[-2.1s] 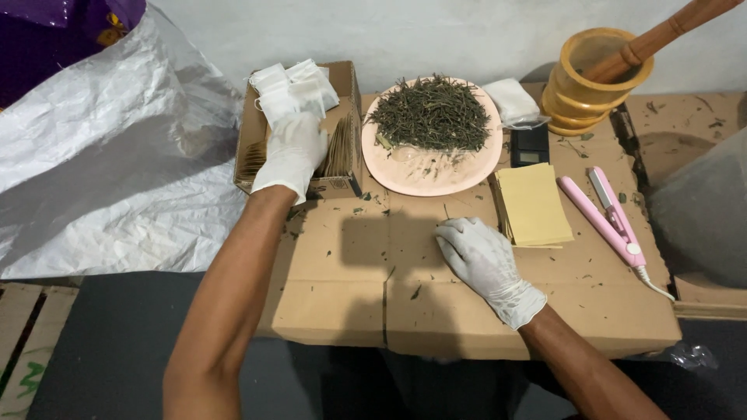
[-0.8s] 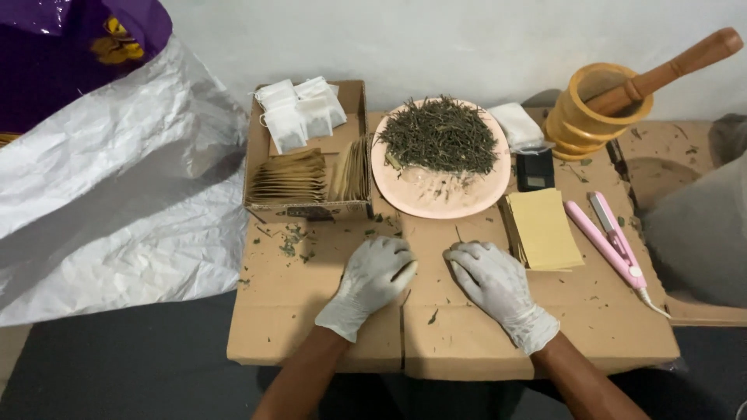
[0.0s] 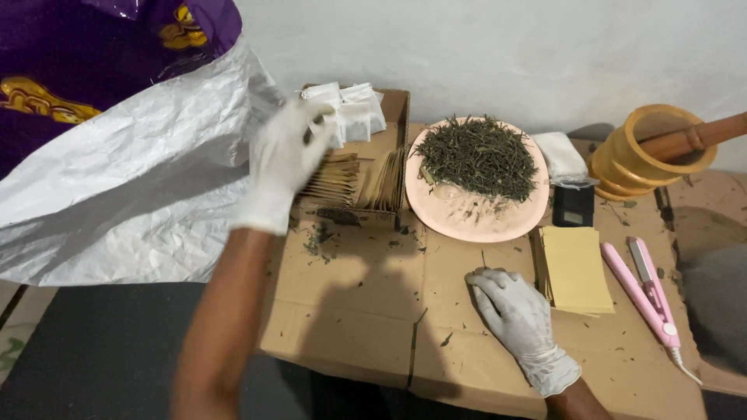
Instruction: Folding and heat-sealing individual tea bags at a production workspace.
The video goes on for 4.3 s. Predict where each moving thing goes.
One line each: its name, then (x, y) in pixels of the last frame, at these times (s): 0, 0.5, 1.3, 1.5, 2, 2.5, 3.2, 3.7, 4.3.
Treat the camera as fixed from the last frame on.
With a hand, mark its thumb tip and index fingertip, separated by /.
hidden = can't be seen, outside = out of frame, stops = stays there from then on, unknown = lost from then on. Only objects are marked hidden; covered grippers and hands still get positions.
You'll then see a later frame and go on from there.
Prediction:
white tea bag: hidden hidden hidden hidden (435, 212) (508, 282) (493, 270) (501, 324) (507, 285)
left hand: (330, 122)/(329, 113) (338, 126)/(323, 120) (310, 124)/(309, 120) (321, 104)/(311, 116) (426, 232)/(429, 220) (470, 284)/(490, 265) (473, 283)/(467, 275) (501, 326)/(501, 296) (477, 320)/(472, 314)
right hand: (475, 288)/(469, 278) (476, 284)/(469, 275) (478, 286)/(471, 278) (480, 287)/(472, 281) (533, 256)/(536, 241) (523, 235)/(522, 271) (510, 261)/(507, 269) (515, 318)/(477, 256) (525, 273)/(515, 256)

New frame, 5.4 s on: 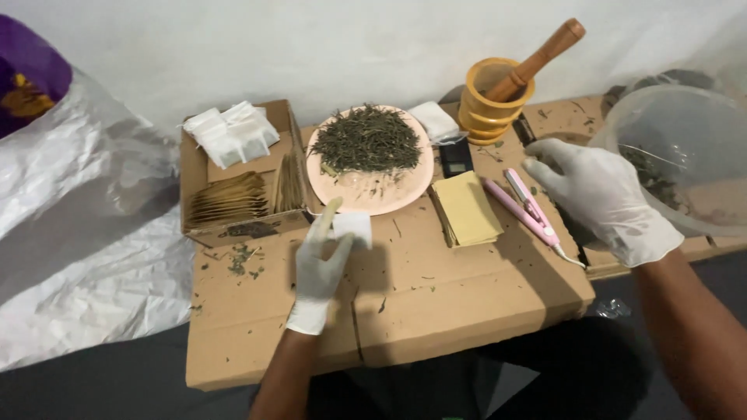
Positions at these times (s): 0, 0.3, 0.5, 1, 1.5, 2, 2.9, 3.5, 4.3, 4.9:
white tea bag: (353, 229) (362, 225) (365, 222) (378, 224) (395, 230) (403, 238) (402, 244) hidden hidden (401, 234)
pink hair straightener: (525, 210) (525, 210) (515, 203) (517, 196) (417, 209) (411, 204) (408, 213) (419, 220) (433, 215) (432, 207)
left hand: (351, 234)/(335, 202) (359, 227)/(347, 194) (363, 226)/(350, 192) (378, 229)/(362, 193) (403, 240)/(390, 205) (406, 238)/(395, 204) (410, 243)/(392, 207) (410, 244)/(397, 211) (411, 248)/(403, 213) (402, 236)/(366, 188)
right hand: (526, 163)/(530, 155) (511, 208)/(546, 203) (504, 215)/(535, 211) (527, 208)/(526, 192) (436, 240)/(435, 215) (418, 238)/(421, 224) (415, 239)/(414, 224) (425, 247)/(417, 230) (424, 245)/(418, 227) (424, 236)/(417, 218)

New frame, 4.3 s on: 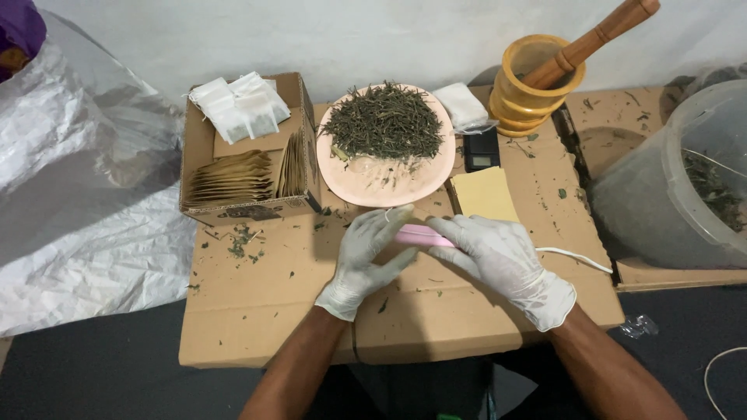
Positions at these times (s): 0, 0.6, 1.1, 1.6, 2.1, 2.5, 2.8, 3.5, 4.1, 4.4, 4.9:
pink hair straightener: (440, 238) (439, 229) (446, 224) (442, 224) (441, 226) (441, 227) (442, 227) (440, 229) (434, 230) stops
left hand: (420, 252)/(414, 214) (410, 239)/(376, 180) (419, 246)/(415, 232) (419, 240)/(418, 233) (418, 243)/(419, 237) (426, 239)/(427, 237) (423, 238)/(423, 234) (427, 243)/(425, 234) (434, 243)/(434, 232) (434, 243)/(430, 229) (430, 245)/(422, 236)
right hand: (434, 251)/(430, 230) (435, 241)/(430, 219) (439, 235)/(433, 215) (437, 237)/(432, 217) (434, 240)/(431, 220) (431, 239)/(430, 217) (434, 239)/(431, 215) (442, 241)/(436, 216) (439, 243)/(433, 219) stops

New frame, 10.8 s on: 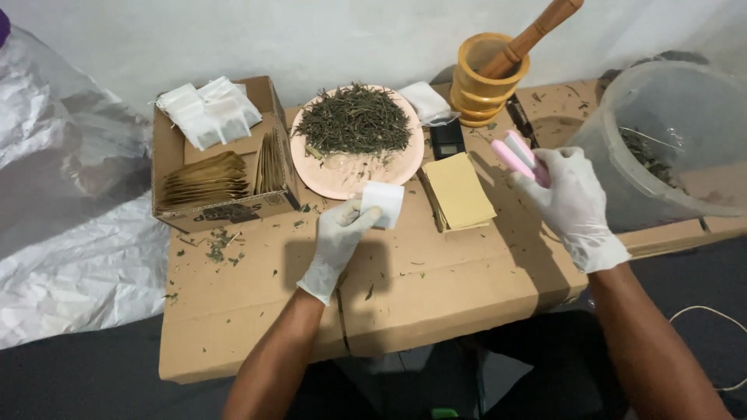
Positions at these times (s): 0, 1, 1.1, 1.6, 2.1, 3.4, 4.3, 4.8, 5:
white tea bag: (382, 204) (368, 195) (367, 194) (365, 193) (369, 196) (384, 217) stops
pink hair straightener: (528, 165) (510, 188) stops
tan paper envelope: (459, 190) (459, 190) (459, 190) (461, 196) (482, 163) (395, 243) stops
left hand: (385, 211)/(381, 216) (363, 201)/(368, 197) (363, 201)/(366, 198) (362, 200)/(366, 198) (365, 207)/(368, 208) (387, 233)/(374, 237) (385, 225)/(374, 234) (388, 231)/(378, 237) (392, 226)/(381, 230)
right hand: (515, 180)/(534, 157) (473, 197)/(487, 160) (463, 238)/(457, 180) (475, 232)/(461, 204) (498, 179)/(486, 157) (373, 218)/(348, 180) (392, 206)/(383, 209) (380, 225)/(363, 149) (376, 216)/(350, 168)

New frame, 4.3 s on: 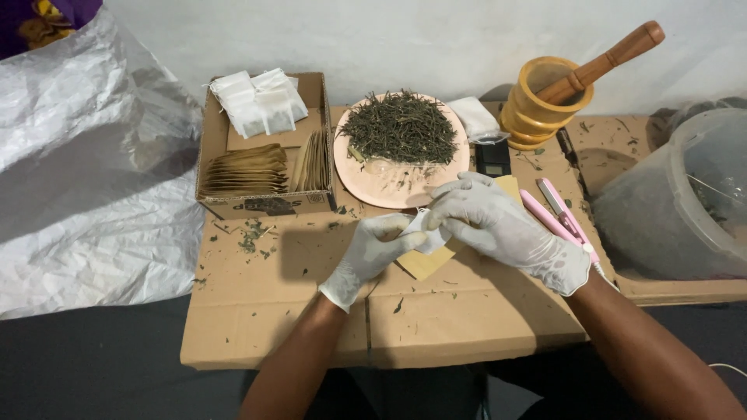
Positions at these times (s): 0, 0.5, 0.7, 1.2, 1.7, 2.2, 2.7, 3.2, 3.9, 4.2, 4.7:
white tea bag: (425, 232) (433, 235) (431, 235) (429, 232) (482, 185) (435, 214) (464, 251) (479, 258) (470, 264) (467, 266) (473, 266)
tan paper envelope: (427, 255) (430, 257) (428, 258) (427, 257) (414, 239) (413, 232) (432, 223) (456, 238) (451, 242) (456, 249) (459, 229)
left hand: (428, 241)/(415, 248) (431, 247)/(420, 252) (440, 244)/(427, 247) (432, 241)/(419, 248) (398, 209)/(404, 221) (380, 198)/(414, 210) (423, 224)/(416, 219) (466, 211)/(449, 217) (465, 213)/(446, 214) (476, 231)/(458, 220) (474, 260)/(483, 200)
right hand: (440, 223)/(430, 225) (429, 242)/(422, 162) (425, 232)/(405, 180) (435, 227)/(419, 191) (497, 187)/(485, 181) (440, 227)/(436, 219) (453, 227)/(466, 231) (454, 234)/(474, 235) (467, 230)/(473, 227) (461, 240)/(462, 238) (464, 241)/(460, 247)

